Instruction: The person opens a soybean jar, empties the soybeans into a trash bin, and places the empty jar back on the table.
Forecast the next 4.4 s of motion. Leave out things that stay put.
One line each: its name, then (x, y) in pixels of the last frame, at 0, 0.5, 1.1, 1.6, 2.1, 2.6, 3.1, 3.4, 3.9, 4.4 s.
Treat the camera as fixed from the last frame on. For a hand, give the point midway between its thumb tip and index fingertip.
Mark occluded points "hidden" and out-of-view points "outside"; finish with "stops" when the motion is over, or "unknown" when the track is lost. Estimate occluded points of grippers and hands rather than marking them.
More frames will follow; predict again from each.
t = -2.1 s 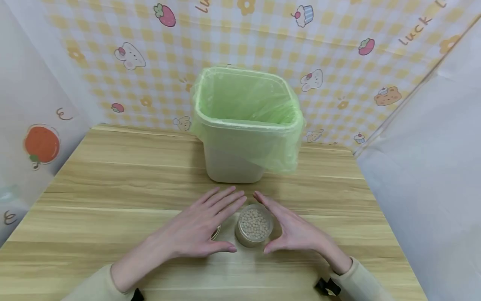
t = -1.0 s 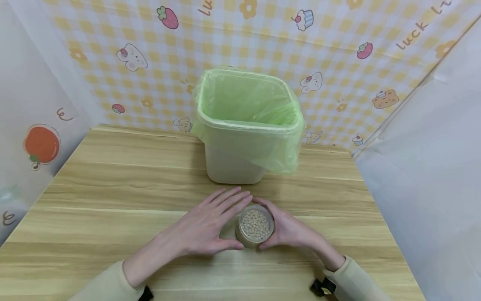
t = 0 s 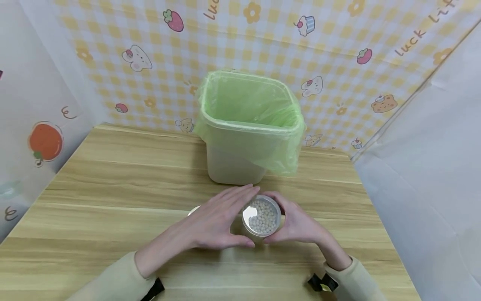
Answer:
clear plastic soybean jar: (261, 220) (258, 220) (258, 219) (257, 215) (258, 212) (255, 219) (252, 218) stops
round translucent plastic lid: (262, 216) (257, 217) (257, 216) (256, 212) (258, 208) (255, 215) (251, 215) stops
right hand: (258, 220) (255, 219) (252, 221) (252, 217) (254, 215) (251, 222) (248, 220) stops

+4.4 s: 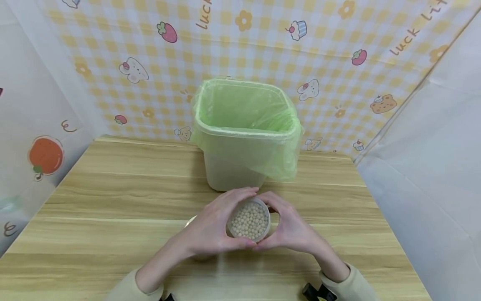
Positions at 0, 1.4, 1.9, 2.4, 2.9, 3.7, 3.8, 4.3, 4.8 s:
clear plastic soybean jar: (250, 223) (254, 224) (248, 230) (250, 222) (252, 218) (271, 211) (275, 210) (294, 200) (308, 196)
round translucent plastic lid: (248, 220) (254, 219) (246, 229) (246, 219) (245, 214) (235, 207) (234, 206) (248, 211) (262, 223)
left hand: (254, 220) (245, 217) (252, 232) (251, 221) (248, 212) (240, 207) (240, 206) (251, 211) (264, 224)
right hand: (247, 226) (253, 227) (246, 233) (245, 226) (246, 221) (268, 214) (273, 213) (293, 204) (307, 198)

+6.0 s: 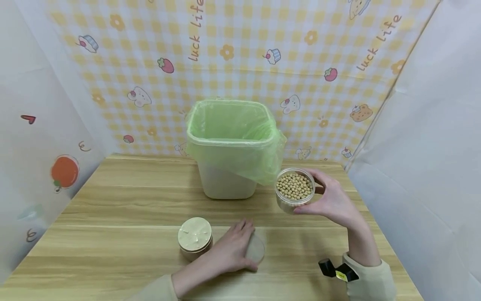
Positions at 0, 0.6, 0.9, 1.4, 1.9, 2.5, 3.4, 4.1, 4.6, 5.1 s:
clear plastic soybean jar: (294, 191) (294, 188) (296, 186) (300, 177) (298, 163) (298, 137) (273, 108) (259, 99) (252, 96) (244, 96)
left hand: (253, 249) (253, 250) (255, 235) (239, 203) (223, 186) (200, 149) (179, 119) (188, 130) stops
right hand: (294, 192) (293, 190) (294, 187) (299, 179) (297, 163) (297, 132) (271, 102) (255, 93) (247, 93) (239, 95)

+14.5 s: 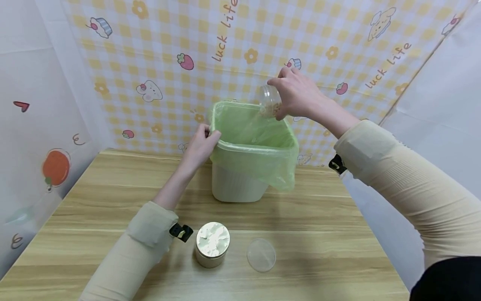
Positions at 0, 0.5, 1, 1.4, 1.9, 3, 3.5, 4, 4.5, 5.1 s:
clear plastic soybean jar: (271, 101) (271, 101) (270, 101) (269, 101) (268, 101) (265, 103) (263, 105) (261, 105) (264, 100) (274, 94)
right hand: (270, 100) (270, 101) (268, 101) (268, 100) (268, 100) (269, 93) (261, 92) (259, 94) (261, 89) (273, 94)

